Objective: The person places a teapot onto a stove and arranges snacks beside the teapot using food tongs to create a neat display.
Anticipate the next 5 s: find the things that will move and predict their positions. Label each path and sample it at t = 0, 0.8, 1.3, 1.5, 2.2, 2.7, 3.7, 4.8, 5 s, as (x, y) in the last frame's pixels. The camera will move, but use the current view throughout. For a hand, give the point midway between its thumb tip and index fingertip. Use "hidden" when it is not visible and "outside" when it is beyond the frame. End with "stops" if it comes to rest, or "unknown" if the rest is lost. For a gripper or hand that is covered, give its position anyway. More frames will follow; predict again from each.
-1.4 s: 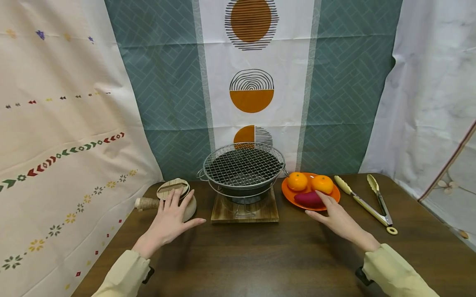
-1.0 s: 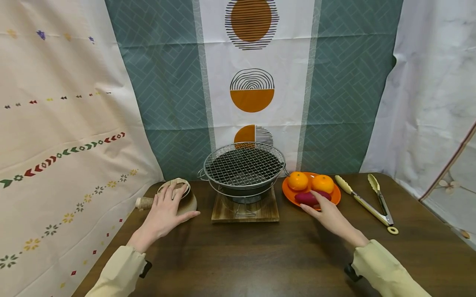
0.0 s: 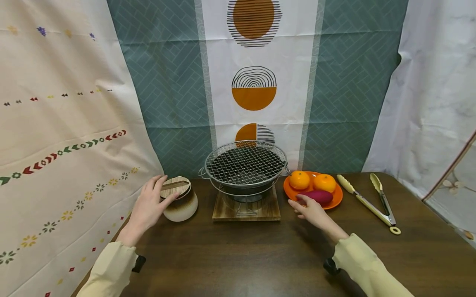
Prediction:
left hand: (170, 186) (156, 189) (149, 190) (144, 192) (141, 198) (139, 203) (137, 202) (139, 196) (139, 194)
right hand: (291, 198) (281, 204) (277, 206) (277, 206) (275, 209) stops

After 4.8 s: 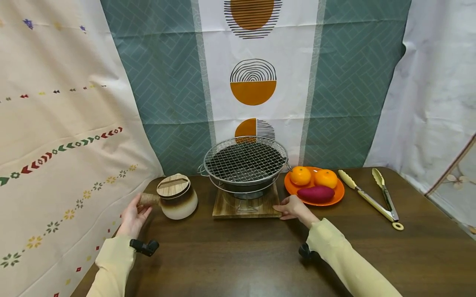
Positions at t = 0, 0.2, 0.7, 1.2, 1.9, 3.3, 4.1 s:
brown and cream ceramic teapot with wooden lid: (176, 197) (176, 197) (176, 197) (177, 197) (177, 197) (162, 186) (160, 166)
left hand: (137, 194) (138, 193) (138, 194) (138, 194) (138, 195) (120, 184) (117, 164)

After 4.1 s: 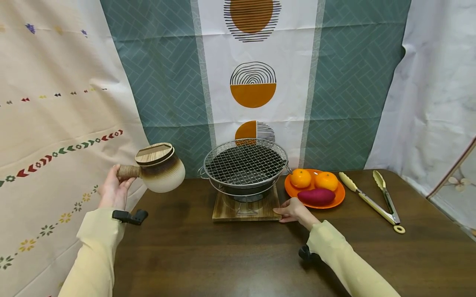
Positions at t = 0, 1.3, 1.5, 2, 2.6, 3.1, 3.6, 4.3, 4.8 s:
brown and cream ceramic teapot with wooden lid: (160, 168) (188, 147) (192, 145) (206, 143) (221, 140) (227, 142) stops
left hand: (117, 167) (144, 140) (148, 138) (164, 134) (179, 131) (187, 131) (189, 131) stops

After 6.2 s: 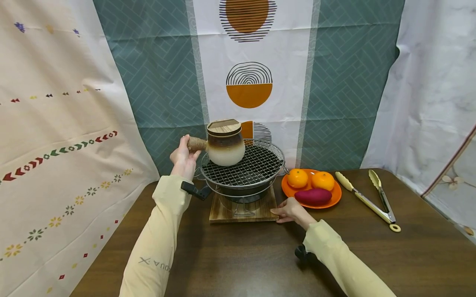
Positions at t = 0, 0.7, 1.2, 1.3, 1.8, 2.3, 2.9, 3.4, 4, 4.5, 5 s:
left hand: (187, 138) (186, 138) (186, 139) (186, 138) (185, 139) (184, 140) (179, 150) (177, 160) (176, 171) (180, 180) (189, 189)
right hand: (271, 212) (272, 212) (271, 212) (272, 212) (272, 211) (272, 211) (272, 211) (273, 210) (273, 210) (279, 207) (284, 202)

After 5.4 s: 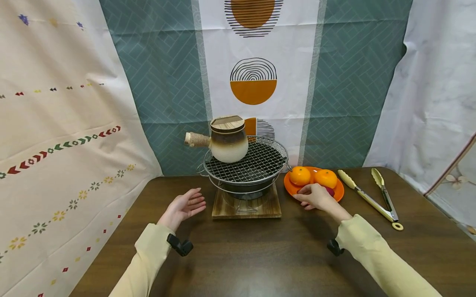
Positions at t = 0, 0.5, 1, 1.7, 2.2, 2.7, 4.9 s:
left hand: (197, 191) (201, 195) (203, 199) (208, 201) (213, 204) (212, 208) (212, 209)
right hand: (294, 196) (309, 190) (326, 187) (352, 187) (370, 192) (377, 201) unknown

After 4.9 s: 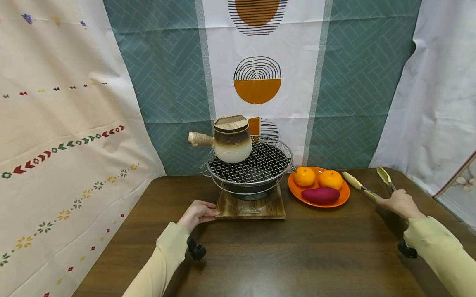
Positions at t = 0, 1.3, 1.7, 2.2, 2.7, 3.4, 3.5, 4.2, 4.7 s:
metal tongs with pale yellow tips: hidden (383, 183) (378, 181) (373, 181) (370, 183) (368, 185) stops

